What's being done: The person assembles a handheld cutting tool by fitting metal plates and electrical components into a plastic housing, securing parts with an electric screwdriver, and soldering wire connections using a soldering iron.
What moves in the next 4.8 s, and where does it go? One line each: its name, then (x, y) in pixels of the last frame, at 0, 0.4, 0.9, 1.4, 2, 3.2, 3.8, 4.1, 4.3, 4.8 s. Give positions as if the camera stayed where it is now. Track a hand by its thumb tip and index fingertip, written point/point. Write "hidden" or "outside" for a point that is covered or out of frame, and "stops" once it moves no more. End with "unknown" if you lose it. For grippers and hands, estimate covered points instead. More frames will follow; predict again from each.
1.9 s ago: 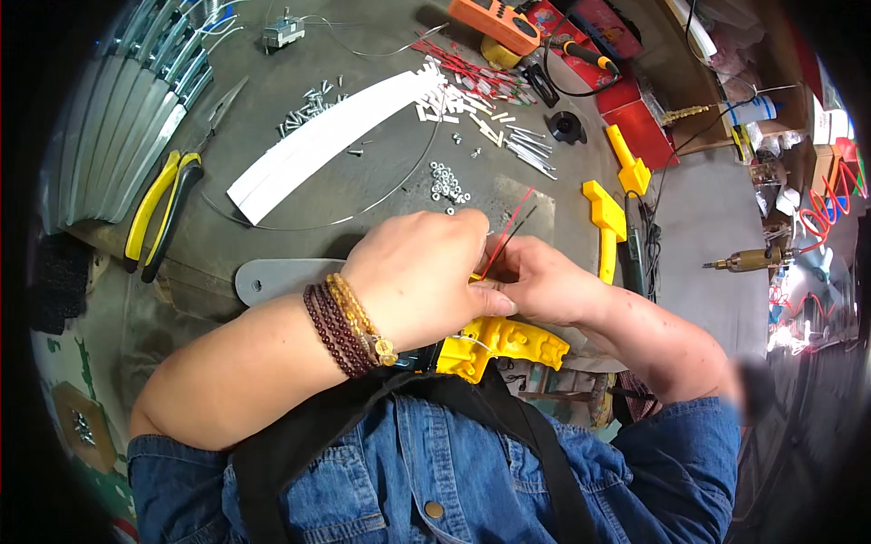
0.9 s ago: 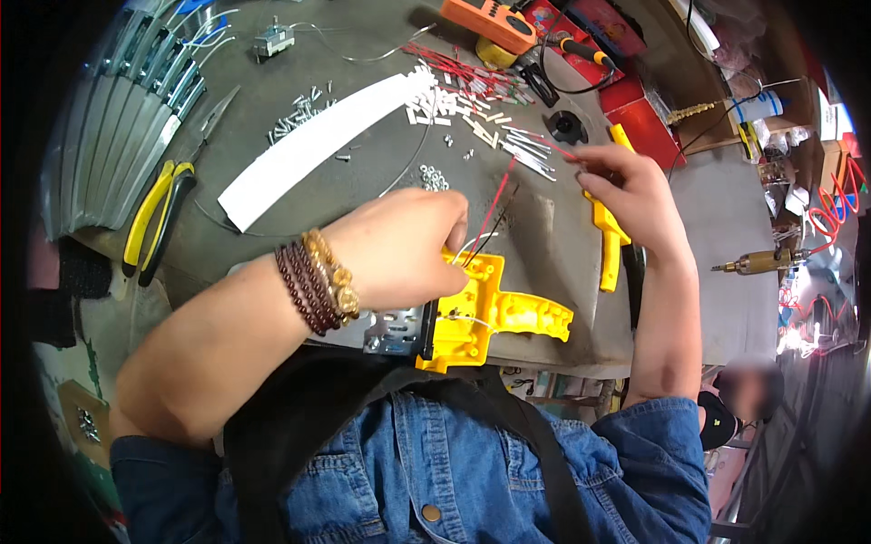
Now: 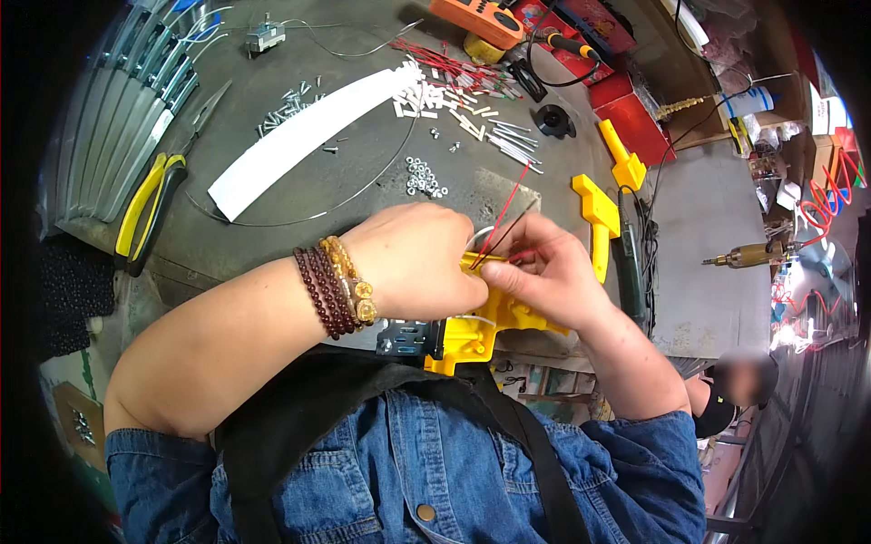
yellow plastic tool housing with metal blade: (467, 324) (463, 332) (455, 334) (447, 316) (446, 305) (459, 315) (451, 315) (458, 314) (450, 321) (460, 323)
short red wire: (520, 256) (517, 225) (510, 241) (500, 198) (517, 212) (446, 207) (435, 226) (465, 223) (464, 230) (465, 242)
short red wire: (504, 211) (492, 218) (491, 217) (475, 194) (473, 190) (416, 212) (428, 222) (458, 222) (458, 229) (462, 241)
thin black wire: (504, 234) (514, 223) (517, 228) (503, 203) (491, 203) hidden hidden hidden hidden hidden
left hand: (465, 280)/(447, 256) (494, 296)/(444, 266) (479, 293)/(435, 263) (468, 289)/(429, 247) (445, 247)/(436, 235) (459, 253)/(459, 222) (388, 138)/(401, 161) (319, 271)/(319, 247) (438, 254)/(434, 228) (454, 255)/(446, 242)
right hand: (488, 263)/(493, 259) (476, 280)/(467, 266) (465, 289)/(451, 274) (443, 262)/(443, 250) (491, 237)/(483, 226) (471, 249)/(466, 234) (454, 254)/(450, 248) (463, 252)/(456, 246) (468, 262)/(460, 254) (472, 268)/(461, 258)

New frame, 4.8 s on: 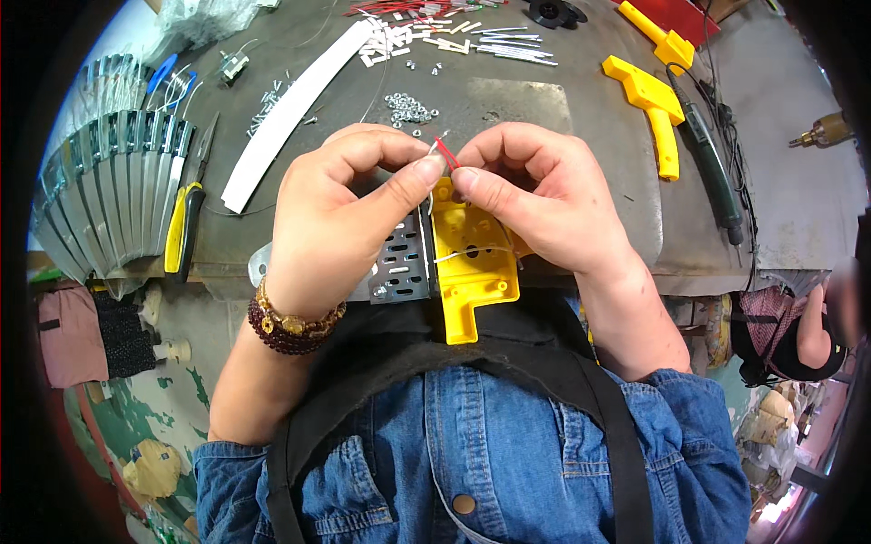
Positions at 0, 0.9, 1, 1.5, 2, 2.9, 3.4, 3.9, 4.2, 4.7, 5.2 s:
yellow plastic tool housing with metal blade: (471, 249) (472, 253) (471, 253) (472, 248) (469, 253) (471, 256) (471, 255) (450, 228) (442, 223) stops
short red wire: (448, 154) (458, 144) (458, 143) (464, 165) hidden hidden hidden hidden hidden hidden (424, 154)
small white insulating sleeve: hidden hidden hidden hidden hidden hidden hidden (404, 54) (429, 45) (474, 119) (437, 148)
left hand: (433, 172)/(429, 162) (442, 170)/(443, 156) (441, 170)/(443, 155) (440, 184)/(441, 168) (454, 183)/(466, 167) (459, 196)/(454, 190) (466, 196)/(452, 189) (443, 163)/(431, 156) (435, 155)/(428, 149) (440, 149)/(430, 147) (414, 168)/(407, 98)
right hand: (461, 181)/(457, 174) (460, 191)/(456, 183) (462, 194)/(458, 185) (498, 166)/(492, 139) (510, 177)/(513, 164) (511, 189)/(513, 179) (512, 176)/(520, 180) (406, 56)/(415, 45) (430, 58)/(433, 48) (480, 123)/(473, 103) (454, 144)/(439, 136)

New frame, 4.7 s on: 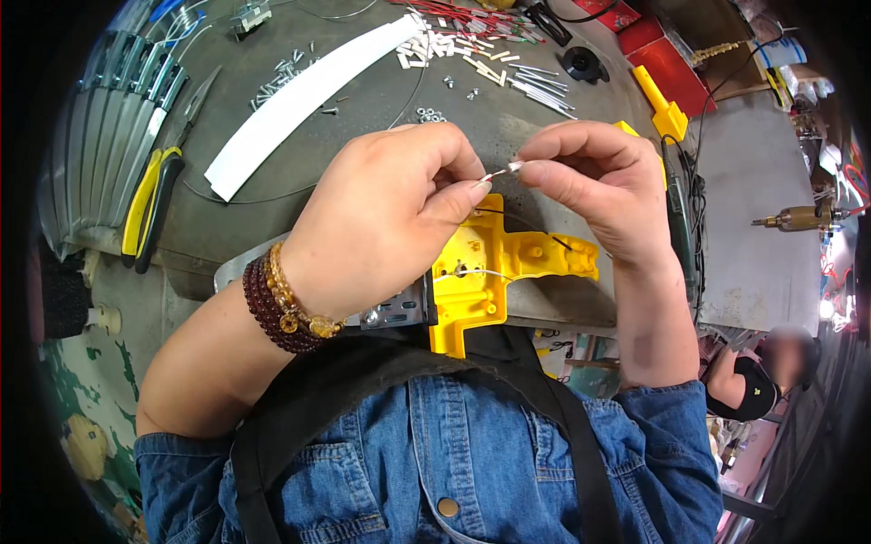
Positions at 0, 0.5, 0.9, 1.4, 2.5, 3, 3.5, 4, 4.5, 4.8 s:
yellow plastic tool housing with metal blade: (467, 265) (466, 267) (465, 268) (468, 266) (496, 281) (502, 291) (502, 292) (493, 294) (499, 294) (504, 302)
short red wire: hidden (461, 189) hidden hidden (510, 213) stops
small white insulating sleeve: (514, 166) (471, 185) (469, 186) (469, 192) (493, 211) stops
left hand: (480, 190)/(469, 183) (446, 200)/(468, 129) (444, 202)/(468, 157) (448, 206)/(434, 193) (460, 290)/(469, 279) (469, 283)/(495, 273) (461, 284)/(486, 275) (467, 286)/(491, 282) (483, 277)/(497, 265) (498, 289)/(506, 278)
right hand: (526, 175)/(522, 151) (495, 188)/(481, 175) (496, 188)/(492, 173) (504, 191)/(498, 198) (532, 283)/(546, 273) (534, 294)/(543, 282) (537, 250)/(553, 227) (523, 330)/(523, 313) (548, 236)/(549, 210) (558, 350)/(560, 345)

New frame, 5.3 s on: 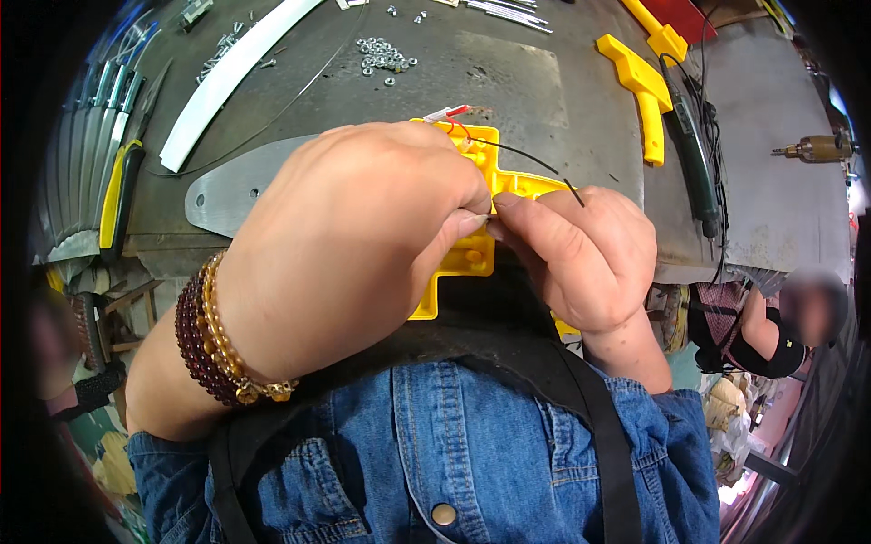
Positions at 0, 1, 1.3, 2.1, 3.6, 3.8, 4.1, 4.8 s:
yellow plastic tool housing with metal blade: (470, 231) (472, 210) (472, 232) (462, 191) (439, 178) stops
black power cord with plug: hidden hidden hidden hidden (681, 112) (671, 117) (668, 147) (664, 154)
left hand: (446, 226)/(455, 206) (451, 211)/(459, 194) (446, 214)/(451, 193) (442, 216)/(443, 194) (522, 306)/(516, 290) (519, 326)/(514, 309) (475, 19)/outside outside
right hand: (518, 246)/(510, 201) (497, 200)/(522, 193) (496, 206)/(519, 209) (497, 226)/(505, 213) (673, 129)/(707, 100) (551, 335)/(570, 287) (528, 316)/(532, 296) (535, 268)/(527, 248)

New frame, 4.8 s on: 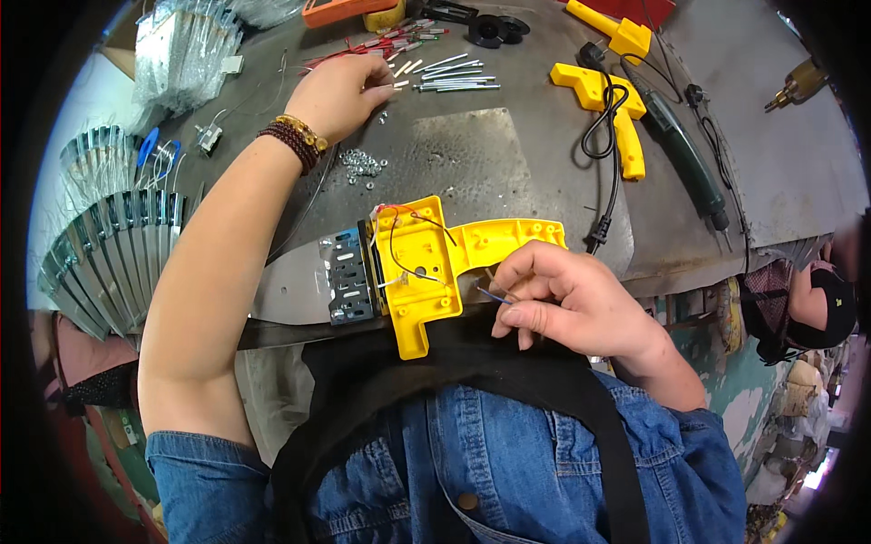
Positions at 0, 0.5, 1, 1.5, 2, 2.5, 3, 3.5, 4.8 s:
black power cord with plug: (611, 177) (606, 177) (599, 178) (602, 178) (587, 175) (583, 171) (579, 171) (559, 170) (539, 169)
small cream insulating sleeve: hidden hidden (470, 341) (469, 342) (489, 345) hidden hidden hidden hidden
left hand: (391, 90)/(381, 80) (410, 278)/(410, 255) (463, 349)/(445, 328) (448, 347)/(442, 348) (458, 357)/(478, 357) (448, 374)/(438, 364) (411, 287)/(411, 270) (411, 291)/(415, 266) (413, 302)/(420, 286)
right hand: (507, 316)/(501, 300) (516, 336)/(502, 319) (509, 356)/(508, 344) (504, 366)/(508, 352) (502, 379)/(466, 291) (500, 357)/(478, 326) (471, 310)/(470, 291) (460, 274)/(460, 263) (474, 287)/(467, 275)

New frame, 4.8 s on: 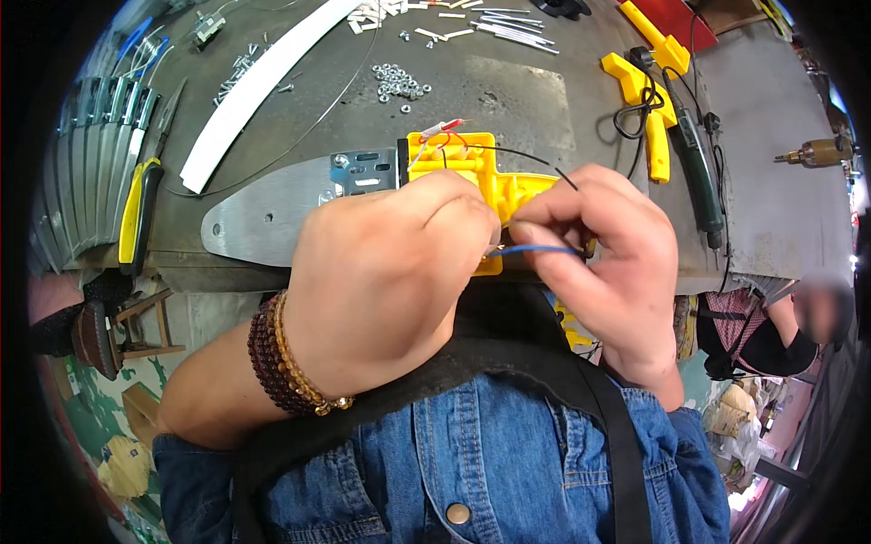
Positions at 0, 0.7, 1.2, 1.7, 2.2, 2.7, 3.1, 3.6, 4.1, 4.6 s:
yellow plastic tool housing with metal blade: (456, 197) (456, 197) (456, 197) (484, 232) (492, 244) (505, 238) (505, 227) (506, 228) (503, 220) (499, 216)
thin black wire: (528, 156) (528, 156) (528, 156) (571, 167) (572, 157) (560, 187) (561, 178) (565, 186) (563, 189) (563, 179)
black power cord with plug: (640, 147) (636, 156) (650, 152) (666, 143) (661, 144) (662, 135) (661, 121) (658, 127) (656, 121) (654, 116)
left hand: (450, 256)/(469, 239) (467, 262)/(479, 244) (486, 262)/(502, 225) (519, 177)/(529, 158) (522, 172)/(530, 156) (532, 187)/(538, 178) stops
right hand: (527, 250)/(527, 235) (530, 279)/(528, 262) (543, 272)/(548, 259) (568, 195)/(566, 188) (549, 193)/(551, 191) (542, 167)/(560, 167) (572, 178)/(575, 158) (560, 182)/(572, 171) (546, 185)/(569, 173) (569, 161)/(569, 191)

